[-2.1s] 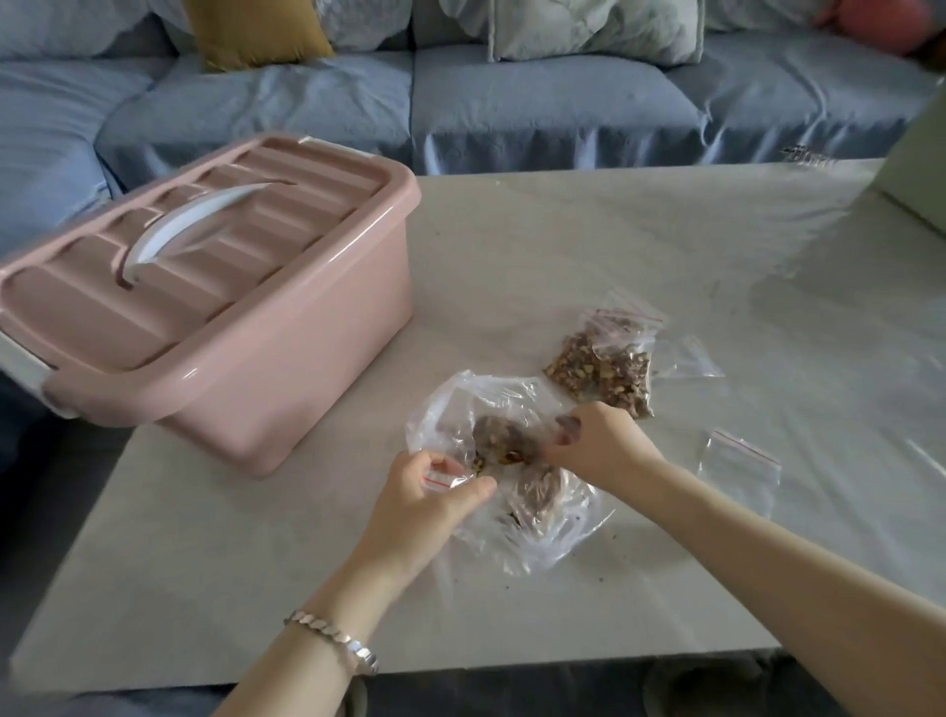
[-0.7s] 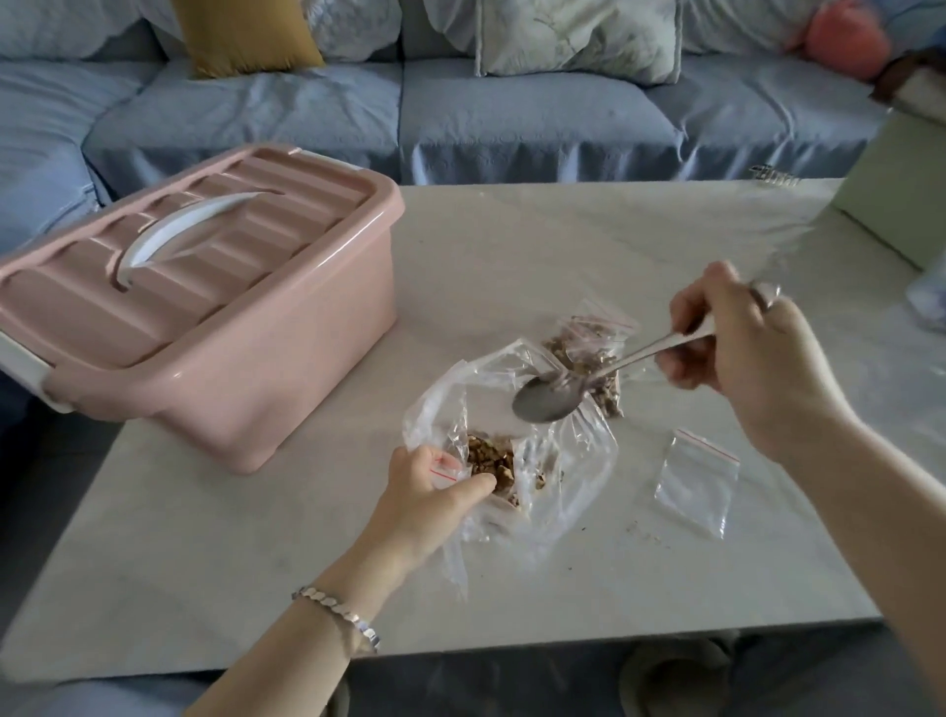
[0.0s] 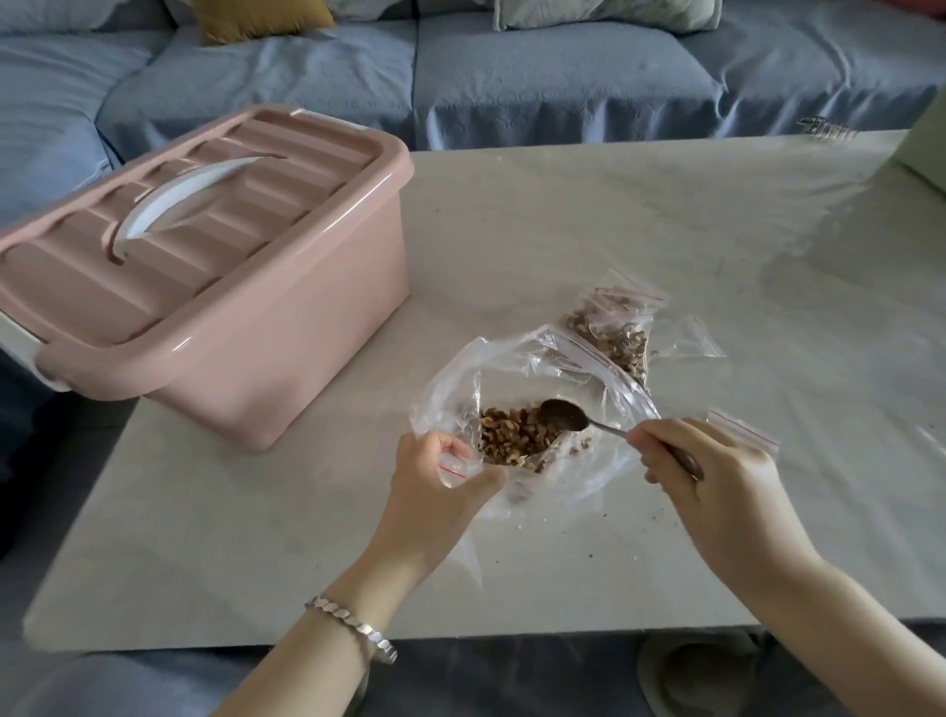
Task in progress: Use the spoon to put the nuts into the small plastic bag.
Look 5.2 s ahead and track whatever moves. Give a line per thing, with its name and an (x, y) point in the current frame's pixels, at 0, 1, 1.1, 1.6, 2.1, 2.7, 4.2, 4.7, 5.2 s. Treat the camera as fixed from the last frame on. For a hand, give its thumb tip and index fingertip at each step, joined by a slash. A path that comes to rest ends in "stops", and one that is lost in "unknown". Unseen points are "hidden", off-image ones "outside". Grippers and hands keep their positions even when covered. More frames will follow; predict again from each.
metal spoon: (609, 430) (587, 461) (592, 455) (634, 426) (612, 413) (577, 417) (586, 486) (612, 452) (622, 419)
large clear plastic bag of nuts: (529, 426) (507, 448) (516, 455) (516, 455) (516, 455) (516, 455) (521, 461) (521, 471) (521, 471)
small zip bag with red stripe: (455, 473) (420, 490) (416, 490) (486, 469) (494, 474) (494, 472) (451, 502) (390, 481) (489, 475)
left hand: (510, 467)/(479, 452) (471, 479)/(443, 470) (468, 481)/(433, 464) (540, 462)/(501, 430) (545, 470)/(501, 427) (532, 454)/(488, 423) (498, 505)/(467, 484) (449, 474)/(405, 453) (522, 476)/(489, 452)
right hand: (632, 441)/(624, 437) (658, 433)/(615, 460) (668, 425)/(624, 453) (725, 377)/(675, 418) (681, 334)/(640, 394) (621, 363)/(584, 409) (649, 444)/(613, 480) (690, 412)/(646, 447) (720, 349)/(677, 401)

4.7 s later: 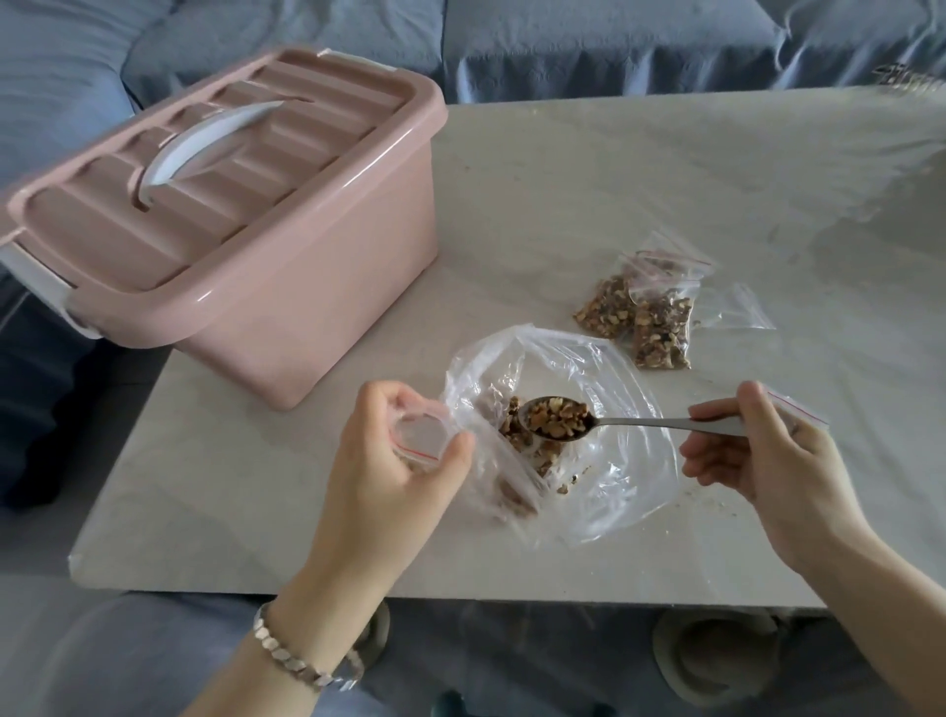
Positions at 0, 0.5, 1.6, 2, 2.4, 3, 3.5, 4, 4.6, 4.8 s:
metal spoon: (650, 423) (667, 387) (597, 405) (586, 428) (593, 443) (632, 417) (647, 393) (596, 388) (651, 395) (620, 441)
large clear plastic bag of nuts: (559, 436) (559, 436) (559, 436) (537, 429) (543, 434) (545, 446) stops
small zip bag with red stripe: (420, 441) (518, 441) (482, 463) (467, 440) (473, 444) (431, 439) (500, 445) (498, 446) (430, 438) (435, 473)
left hand: (481, 437)/(435, 413) (553, 444)/(520, 417) (513, 466)/(497, 443) (508, 436)/(477, 420) (507, 443)/(478, 424) (481, 430)/(449, 401) (532, 440)/(510, 404) (539, 449)/(509, 422) (478, 418)/(445, 408) (468, 450)/(442, 440)
right hand: (740, 383)/(689, 419) (785, 313)/(731, 369) (642, 406)/(611, 417) (643, 407)/(603, 433) (659, 407)/(617, 442) (720, 380)/(672, 414) (754, 327)/(699, 381) (642, 304)/(610, 377) (761, 331)/(684, 389) (701, 403)/(649, 434)

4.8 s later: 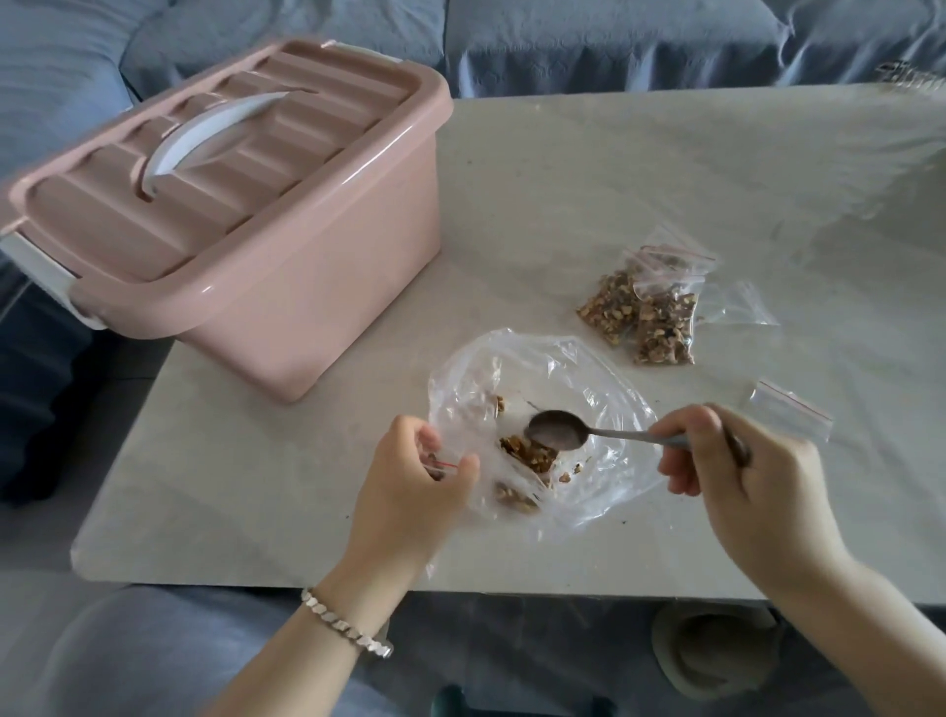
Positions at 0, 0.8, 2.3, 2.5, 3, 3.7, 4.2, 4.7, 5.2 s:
metal spoon: (628, 435) (638, 443) (642, 440) (628, 453) (652, 446) (644, 421) (605, 443) (672, 418) (672, 418)
large clear plastic bag of nuts: (541, 432) (541, 432) (541, 432) (541, 432) (541, 432) (541, 432) (541, 432) (541, 432) (570, 461)
small zip bag with red stripe: (440, 467) (449, 453) (465, 467) (479, 471) (461, 452) (441, 432) (495, 425) (608, 395) (643, 316)
left hand: (473, 445)/(447, 434) (490, 429)/(462, 420) (507, 462)/(482, 422) (513, 459)/(494, 425) (499, 450)/(476, 414) (494, 419)/(461, 390) (536, 420)/(498, 386) (643, 432)/(590, 337) (508, 425)/(465, 377)
right hand: (712, 396)/(657, 428) (735, 407)/(685, 440) (722, 385)/(671, 435) (689, 416)/(652, 460) (752, 394)/(700, 438) (738, 364)/(684, 411) (666, 422)/(668, 400) (609, 399)/(606, 408) (661, 305)/(661, 304)

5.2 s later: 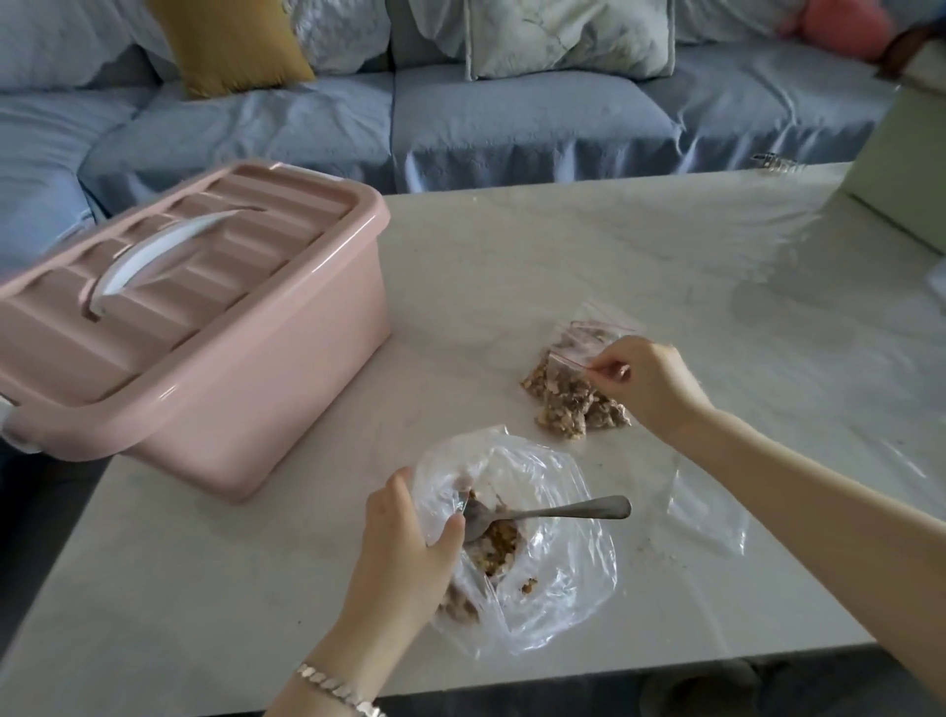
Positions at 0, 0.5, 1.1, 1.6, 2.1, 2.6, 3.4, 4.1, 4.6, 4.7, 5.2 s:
metal spoon: (541, 513) (541, 513) (541, 513) (541, 513) (541, 513) (541, 513) (541, 513) (541, 513) (541, 513) (541, 513) (560, 496)
large clear plastic bag of nuts: (511, 540) (528, 529) (521, 504) stops
small zip bag with red stripe: (708, 506) (713, 494) (655, 425) (500, 536) (493, 556) (500, 579) (486, 577) (487, 580) (483, 588) (477, 588) (456, 574)
left hand: (457, 504)/(415, 459) (457, 496)/(444, 470) (458, 471)/(428, 424) (488, 489)/(492, 522) (493, 490)/(481, 518) (495, 526)/(516, 573) (476, 559)/(456, 616) (515, 570)/(496, 515) (511, 563)/(490, 529) (511, 567)/(480, 540) (507, 561)/(467, 556)
right hand: (590, 376)/(590, 374) (702, 458)/(713, 437) (615, 418)/(626, 395) (520, 509)/(505, 505) (502, 541)/(505, 517) (495, 561)/(504, 537) (530, 543)/(501, 554) (512, 567)/(461, 571) (506, 604)/(438, 553) (516, 579)/(468, 550) (607, 506)/(610, 496)

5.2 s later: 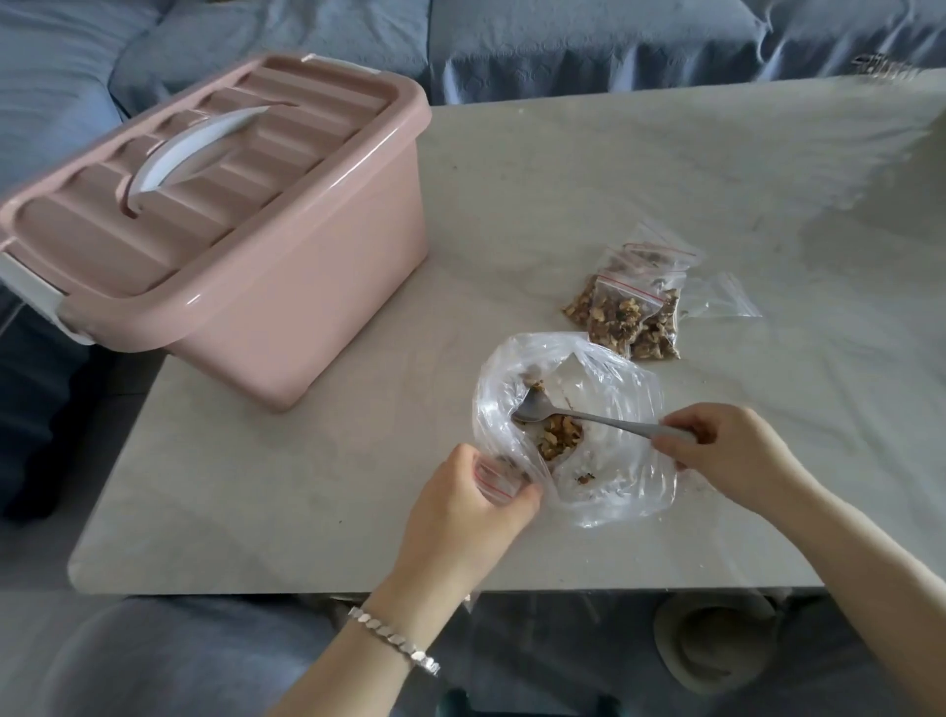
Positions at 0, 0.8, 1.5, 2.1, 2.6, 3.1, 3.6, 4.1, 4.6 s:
metal spoon: (603, 421) (651, 410) (643, 436) (635, 458) (634, 422) (599, 442) (612, 456) (635, 430) (651, 373)
large clear plastic bag of nuts: (571, 429) (579, 405) (558, 421) (548, 410) (537, 415) (535, 419) (551, 413) (540, 424) (540, 424)
small zip bag with red stripe: (500, 480) (510, 460) (470, 412) (445, 405) (440, 439) (445, 445) (471, 430) (417, 444) (484, 431)
left hand: (545, 479)/(503, 473) (567, 455)/(533, 440) (513, 404)/(494, 387) (491, 397)/(468, 389) (485, 431)/(463, 416) (477, 432)/(464, 418) (514, 423)/(495, 400) (470, 434)/(430, 413) (533, 434)/(498, 420)
right hand: (650, 437)/(652, 428) (719, 418)/(679, 414) (728, 435)/(679, 436) (705, 441)/(666, 455) (730, 407)/(686, 421) (679, 442)/(632, 447) (680, 453)/(636, 459) (725, 417)/(679, 432) (761, 313)/(709, 355)

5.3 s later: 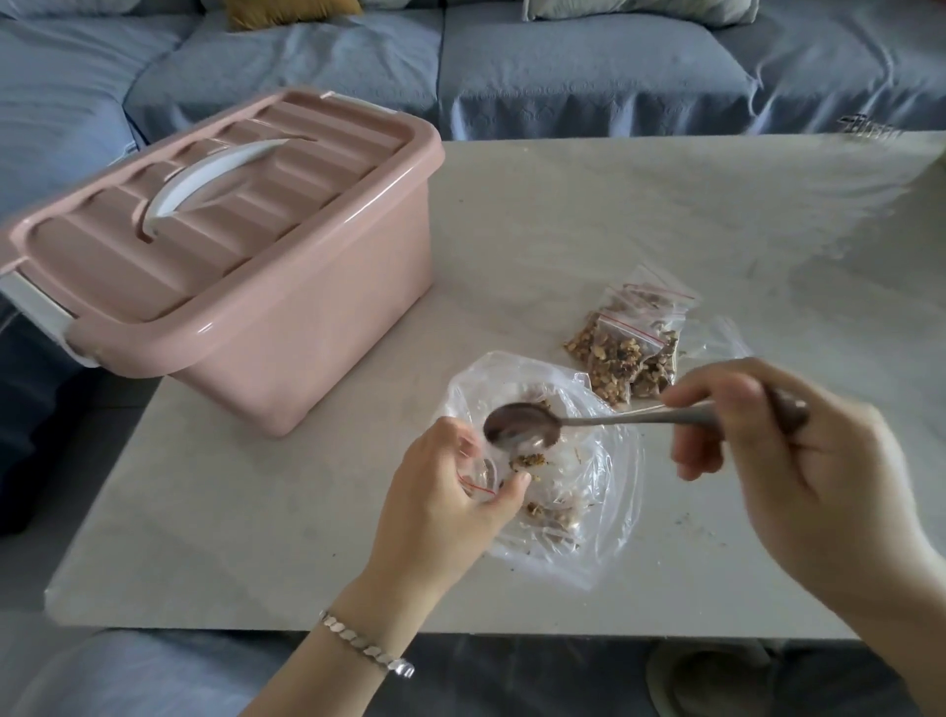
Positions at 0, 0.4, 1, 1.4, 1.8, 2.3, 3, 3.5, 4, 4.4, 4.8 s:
metal spoon: (628, 418) (631, 418) (616, 435) (639, 472) (674, 481) (631, 470) (698, 514) (730, 534) (658, 532) (643, 514) (713, 483)
large clear plastic bag of nuts: (547, 467) (552, 456) (559, 452) (563, 462) (575, 465) (587, 461) (602, 488) (613, 500) (615, 487) (595, 458) (628, 470)
small zip bag with red stripe: (476, 476) (463, 470) (468, 447) (467, 453) (472, 450) (497, 447) (490, 513) (499, 525) (510, 526) (505, 513) (495, 465)
left hand: (531, 476)/(487, 453) (516, 448)/(480, 437) (523, 410)/(488, 414) (512, 428)/(486, 423) (512, 425)/(492, 426) (522, 406)/(513, 413) (533, 492)/(508, 484) (553, 504)/(533, 475) (552, 492)/(540, 476) (549, 481)/(516, 448) (554, 477)/(519, 444)
right hand: (727, 374)/(659, 404) (700, 425)/(662, 421) (701, 439)/(647, 434) (731, 470)/(679, 469) (758, 490)/(710, 495) (703, 480)/(660, 480) (793, 514)/(736, 529) (833, 524)/(763, 550) (745, 527)/(704, 547) (717, 510)/(678, 522) (803, 477)/(764, 494)

